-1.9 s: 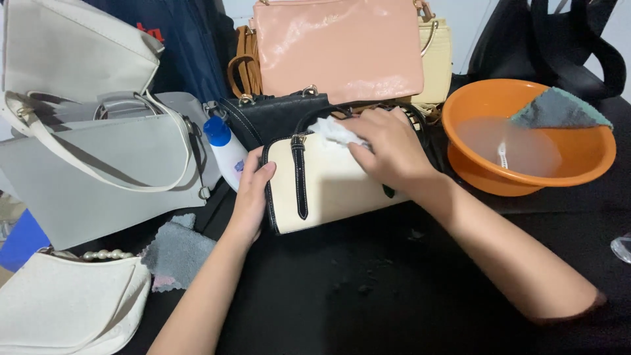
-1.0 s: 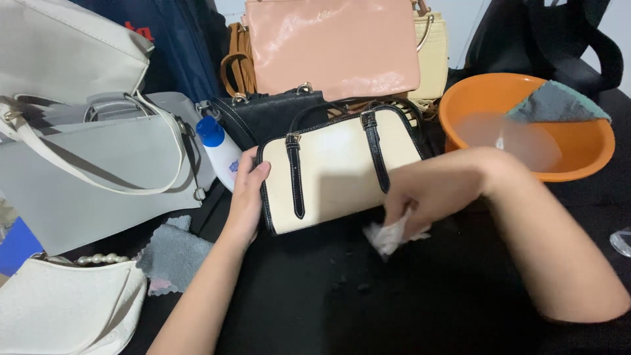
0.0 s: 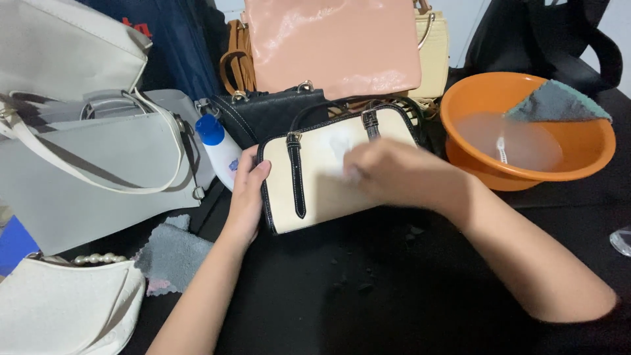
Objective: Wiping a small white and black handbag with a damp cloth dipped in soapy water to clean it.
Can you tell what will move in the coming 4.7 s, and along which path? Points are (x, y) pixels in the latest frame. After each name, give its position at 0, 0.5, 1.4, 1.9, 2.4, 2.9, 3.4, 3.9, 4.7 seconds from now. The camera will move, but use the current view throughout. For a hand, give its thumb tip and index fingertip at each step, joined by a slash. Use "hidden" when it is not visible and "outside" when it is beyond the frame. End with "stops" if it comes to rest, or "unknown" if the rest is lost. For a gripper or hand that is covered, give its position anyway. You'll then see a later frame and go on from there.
small white wiping cloth: (347, 172) (267, 146) (278, 204) (263, 160) (281, 197) (300, 251) (293, 202) (392, 118) (384, 180)
left hand: (262, 160)/(270, 150) (254, 170)/(269, 158) (243, 167)/(268, 166) (247, 165)/(271, 163) (249, 168)/(271, 162) (274, 176)/(273, 156) (274, 184)/(271, 159) (280, 192)/(269, 152) (280, 196)/(271, 156)
right hand: (356, 176)/(351, 177) (281, 151)/(282, 139) (297, 206)/(297, 210) (275, 149)/(277, 152) (288, 182)/(279, 175) (307, 245)/(301, 246) (306, 197)/(301, 197) (399, 129)/(401, 123) (389, 188)/(388, 192)

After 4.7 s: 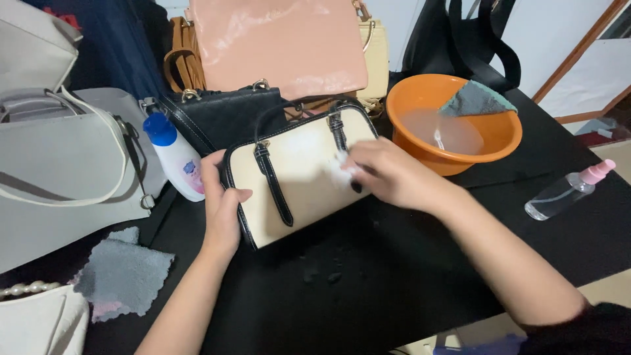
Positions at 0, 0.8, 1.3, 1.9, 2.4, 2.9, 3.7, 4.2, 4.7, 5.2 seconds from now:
small white wiping cloth: (344, 169) (327, 176) (302, 257) (298, 247) (264, 153) (332, 131) (363, 169) (360, 123) (340, 219) (386, 169)
right hand: (349, 176)/(349, 180) (335, 185)/(329, 187) (301, 247)/(308, 248) (307, 241)/(305, 242) (266, 150)/(271, 152) (344, 136)/(342, 133) (375, 170)/(381, 180) (375, 125)/(375, 131) (368, 210)/(361, 206) (389, 181)/(391, 174)

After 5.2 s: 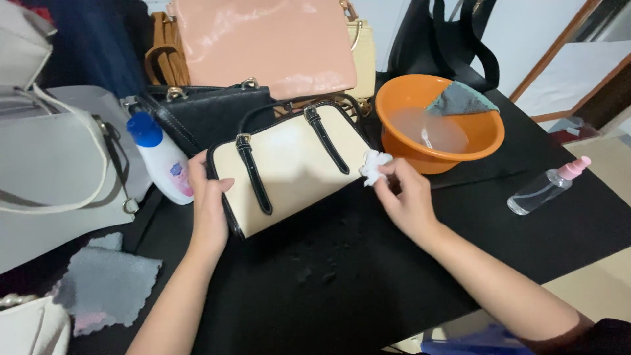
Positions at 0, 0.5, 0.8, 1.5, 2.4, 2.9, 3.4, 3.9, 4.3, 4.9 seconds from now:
small white wiping cloth: (375, 167) (275, 205) (243, 221) (411, 77) (438, 119) (445, 87) (438, 92) (448, 85) (438, 96) (431, 92)
right hand: (378, 178)/(380, 171) (270, 227)/(268, 224) (238, 245)/(239, 237) (421, 83)/(426, 53) (446, 124)/(447, 125) (455, 83)/(457, 83) (446, 78)/(435, 97) (424, 55)/(455, 78) (415, 70)/(441, 96) (413, 76)/(408, 85)

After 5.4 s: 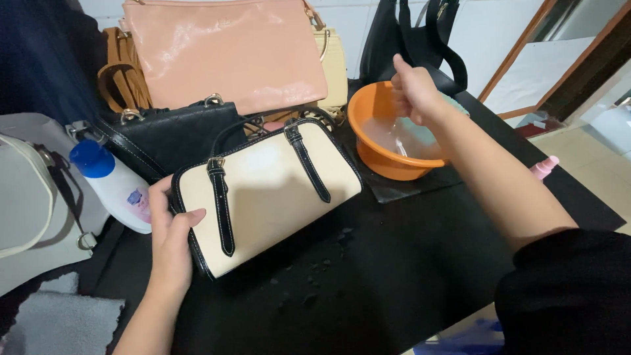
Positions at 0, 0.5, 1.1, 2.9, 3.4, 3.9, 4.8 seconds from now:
cream handbag with black trim: (265, 193) (265, 193) (267, 193) (272, 196) (270, 192) (271, 190) (276, 181)
small white wiping cloth: hidden hidden hidden hidden (391, 87) (248, 178) (265, 184)
left hand: (197, 214)/(183, 182) (198, 215)/(183, 182) (198, 215)/(184, 182) (203, 217)/(184, 178) (198, 208)/(181, 174) (187, 192)/(177, 154) (270, 194)/(268, 173)
right hand: (396, 55)/(409, 86) (402, 68)/(412, 85) (406, 53)/(415, 80) (443, 20)/(451, 53) (389, 89)/(382, 86) (274, 147)/(262, 124) (329, 153)/(329, 124)

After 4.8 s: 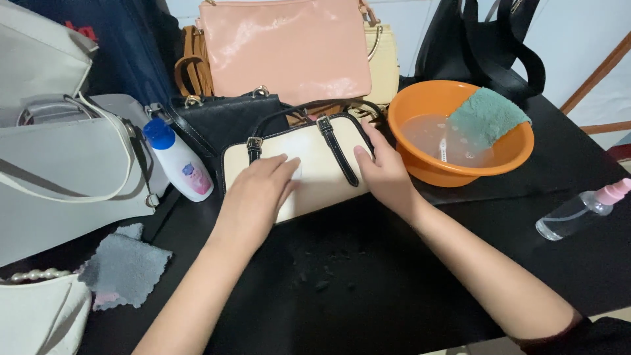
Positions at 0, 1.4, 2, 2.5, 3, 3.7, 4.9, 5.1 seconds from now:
cream handbag with black trim: (301, 170) (263, 165) stops
small white wiping cloth: (292, 172) (280, 103) (303, 111) (277, 100) (270, 108) (274, 123) (279, 133) (241, 133)
left hand: (294, 182)/(296, 162) (166, 41)/(171, 50) (312, 148)/(307, 111) (254, 81)/(264, 80) (239, 83)/(216, 57) (228, 96)/(232, 99) (219, 70)/(216, 94) (217, 60)/(241, 76)
right hand: (358, 149)/(363, 120) (376, 81)/(378, 84) (317, 46)/(325, 64) (301, 66)/(292, 52) (281, 80)/(267, 68) (321, 131)/(267, 100) (290, 115)/(267, 55) (243, 123)/(220, 81)

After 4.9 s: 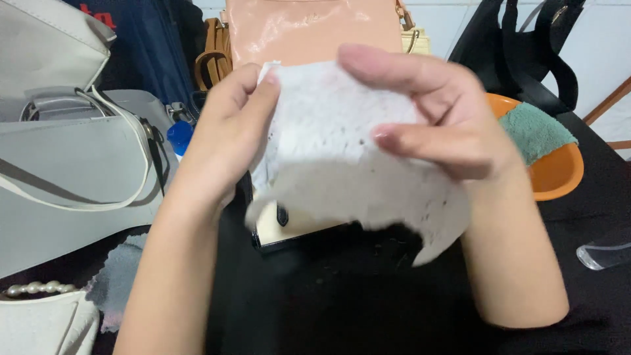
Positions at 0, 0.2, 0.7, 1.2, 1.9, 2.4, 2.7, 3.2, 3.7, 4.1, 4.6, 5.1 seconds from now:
small white wiping cloth: (350, 153) (306, 151) (312, 116) (297, 162) (331, 104) (322, 101) (312, 102) (312, 112) (323, 105) (299, 129) (319, 122) (352, 169)
left hand: (285, 76)/(277, 104) (291, 67)/(309, 85) (296, 86)/(297, 62) (303, 110)/(322, 51) (308, 96)/(317, 98) (282, 79)/(293, 64) (313, 111)/(296, 58) (298, 131)/(291, 85) (290, 102)/(288, 110) (294, 97)/(265, 113) (308, 131)/(308, 97) (346, 147)/(364, 159)
right hand: (374, 137)/(351, 63) (318, 143)/(288, 90) (321, 128)/(301, 60) (347, 183)/(304, 94) (336, 108)/(334, 83) (348, 75)/(358, 39) (327, 110)/(327, 55) (334, 105)/(324, 72) (347, 91)/(330, 66) (330, 127)/(311, 107) (341, 86)/(357, 92) (327, 134)/(334, 134)

